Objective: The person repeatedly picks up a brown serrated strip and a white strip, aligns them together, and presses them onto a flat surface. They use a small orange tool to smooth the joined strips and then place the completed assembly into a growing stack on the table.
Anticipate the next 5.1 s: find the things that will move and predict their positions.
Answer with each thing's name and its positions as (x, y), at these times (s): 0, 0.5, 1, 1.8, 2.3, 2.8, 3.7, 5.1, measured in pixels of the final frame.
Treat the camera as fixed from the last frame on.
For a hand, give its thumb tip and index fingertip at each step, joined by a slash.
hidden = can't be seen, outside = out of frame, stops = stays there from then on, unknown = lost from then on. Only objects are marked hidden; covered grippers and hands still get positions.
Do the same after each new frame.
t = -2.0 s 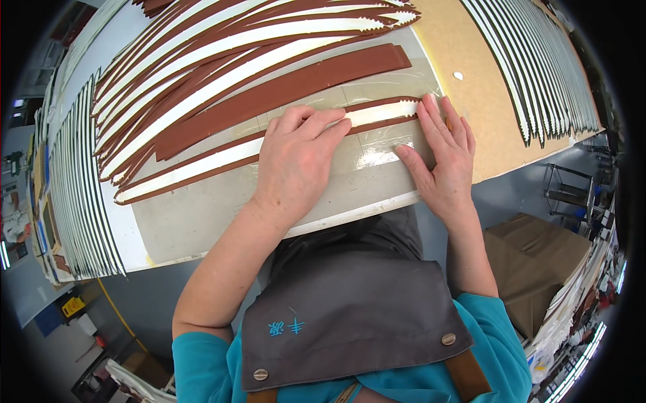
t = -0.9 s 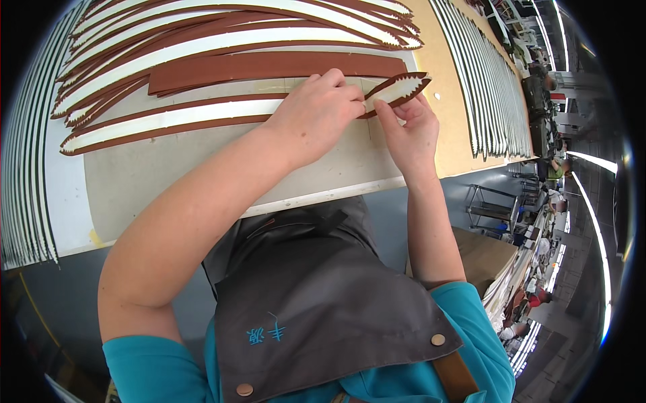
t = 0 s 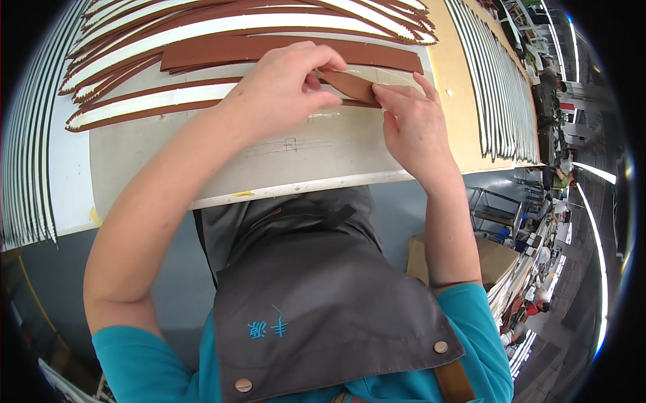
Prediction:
left hand: (332, 100)/(338, 73) (316, 101)/(322, 88) (311, 108)/(325, 99) (294, 125)/(308, 99) (320, 94)/(319, 78) (304, 111)/(318, 89) (303, 114)/(324, 91) (287, 133)/(298, 100)
right hand: (394, 109)/(376, 91) (383, 120)/(362, 95) (377, 132)/(360, 104) (359, 139)/(361, 94) (368, 100)/(370, 82) (360, 132)/(365, 101) (361, 129)/(365, 102) (434, 129)/(441, 121)

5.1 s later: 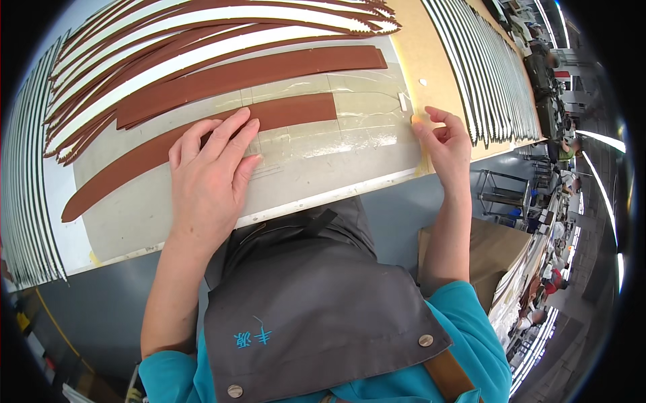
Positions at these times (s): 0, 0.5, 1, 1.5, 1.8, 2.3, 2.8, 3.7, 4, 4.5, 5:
brown leather strip with white lining: (197, 132) (179, 139) (181, 139) (181, 140) (181, 139) (179, 139) (178, 140) (177, 139) (178, 141) (189, 140) (200, 134)
small orange chalk-like tool: (416, 120) (417, 105) (274, 96) (273, 97) (274, 98) (289, 94) (276, 125) (315, 107) (433, 108) (427, 109) (427, 109)
left hand: (248, 160)/(252, 126) (264, 156)/(262, 123) (270, 154)/(264, 124) (271, 155)/(264, 123) (272, 155)/(264, 123) (266, 150)/(260, 120) (256, 146)/(256, 119) (256, 146)/(257, 121) (255, 146)/(257, 120) (247, 151)/(251, 120) (237, 151)/(240, 125)
right hand: (414, 125)/(422, 115) (413, 112)/(420, 110) (279, 88)/(281, 87) (278, 89)/(282, 88) (279, 89)/(283, 88) (295, 87)/(296, 80) (278, 119)/(281, 116) (322, 100)/(323, 95) (430, 101)/(434, 96) (304, 138)/(298, 106) (310, 142)/(306, 108)

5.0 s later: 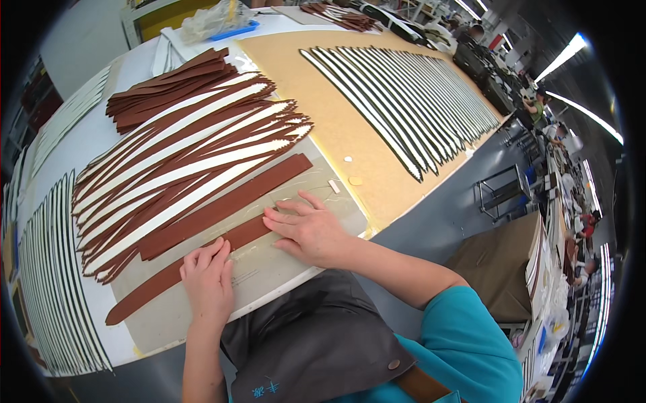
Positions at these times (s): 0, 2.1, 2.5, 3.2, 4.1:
brown leather strip with white lining: (200, 258) (214, 263) (226, 244) (232, 242) (223, 248)
left hand: (229, 264)/(225, 246) (231, 295)/(226, 271) (276, 264)/(269, 233) (277, 255)/(272, 228) (262, 234)/(277, 218)
right hand: (279, 244)/(266, 220) (307, 245)/(301, 228) (323, 220)/(322, 191) (321, 216)/(325, 187) (325, 205)/(326, 181)

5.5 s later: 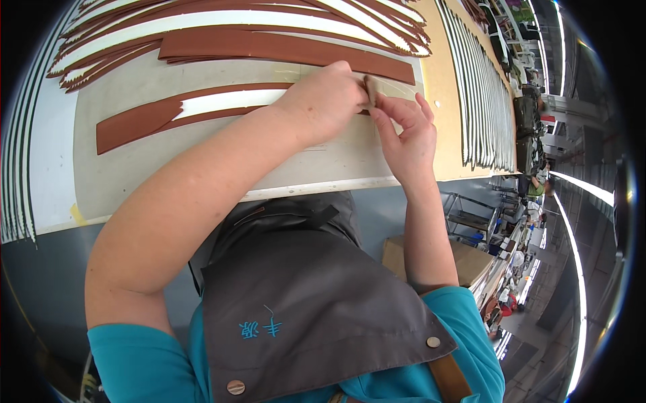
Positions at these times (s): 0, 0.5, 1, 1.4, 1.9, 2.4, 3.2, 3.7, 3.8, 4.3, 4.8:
brown leather strip with white lining: (252, 98) (238, 95) (235, 98) (235, 100) (232, 105) (232, 104) (239, 104) (246, 84) (243, 88) (247, 100) (254, 95)
left hand: (350, 112)/(364, 106) (334, 104)/(340, 79) (320, 101)/(326, 85) (311, 107)/(325, 89) (291, 128)/(309, 95) (304, 115)/(313, 88) (320, 105)/(320, 86) (322, 95)/(331, 79) (317, 100)/(330, 84) (299, 116)/(318, 96) (295, 112)/(318, 94)
right hand: (376, 111)/(374, 100) (381, 123)/(369, 98) (382, 124)/(367, 100) (353, 139)/(357, 104) (356, 145)/(361, 99) (351, 129)/(355, 96) (347, 111)/(352, 88) (367, 99)/(372, 84) (364, 107)/(371, 94) (355, 138)/(362, 110) (355, 138)/(359, 109)

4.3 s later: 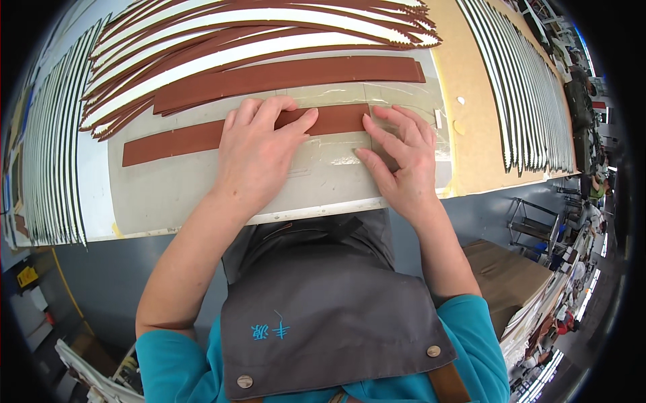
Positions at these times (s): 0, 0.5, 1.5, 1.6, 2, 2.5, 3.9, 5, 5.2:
brown leather strip with white lining: (242, 132) (245, 128) (244, 125) (241, 127) (246, 126) (246, 126) (245, 117) (236, 120) (235, 120)
small orange chalk-like tool: (459, 127) (459, 127) (459, 127) (459, 127) (459, 127) (459, 127) (471, 120) (305, 103) (306, 103)
left hand: (296, 139)/(312, 116) (291, 136)/(310, 115) (289, 160)/(292, 124) (283, 162)/(285, 126) (278, 161)/(284, 125) (274, 163)/(275, 127) (301, 155)/(297, 121) (308, 162)/(298, 121) (307, 162)/(297, 120)
right hand: (364, 154)/(365, 123) (364, 154)/(361, 121) (369, 152)/(367, 124) (364, 152)/(363, 124) (362, 155)/(359, 125) (358, 156)/(356, 126) (470, 121)/(475, 121) (309, 97)/(317, 97) (311, 96)/(318, 97)

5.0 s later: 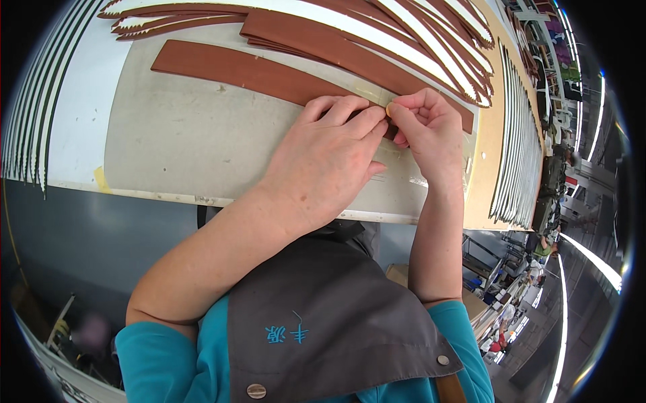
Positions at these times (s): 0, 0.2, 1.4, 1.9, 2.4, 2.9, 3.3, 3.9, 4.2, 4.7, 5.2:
brown leather strip with white lining: (308, 90) (308, 90) (310, 89) (307, 89) (308, 90) (310, 91) (357, 70) (370, 63) stops
small orange chalk-like tool: (390, 110) (390, 110) (384, 137) (381, 138) (461, 159) hidden hidden hidden hidden hidden hidden
brown leather strip with white lining: outside outside outside outside outside outside outside outside outside (283, 79) (286, 98)
left hand: (375, 166)/(384, 125) (375, 166)/(383, 124) (355, 140)/(373, 119) (356, 142)/(374, 120) (358, 142)/(375, 122) (240, 82)/(239, 44) (235, 59)/(231, 42) outside outside (238, 49)/(255, 27) (339, 159)/(361, 128)
right hand: (392, 105)/(395, 108) (393, 105)/(395, 108) (385, 133)/(389, 134) (382, 135)/(383, 136) (465, 158)/(464, 152) (420, 142)/(432, 125) (454, 119)/(454, 109) (425, 62)/(440, 50) (440, 63)/(454, 62) (428, 140)/(437, 132) (418, 175)/(443, 151)

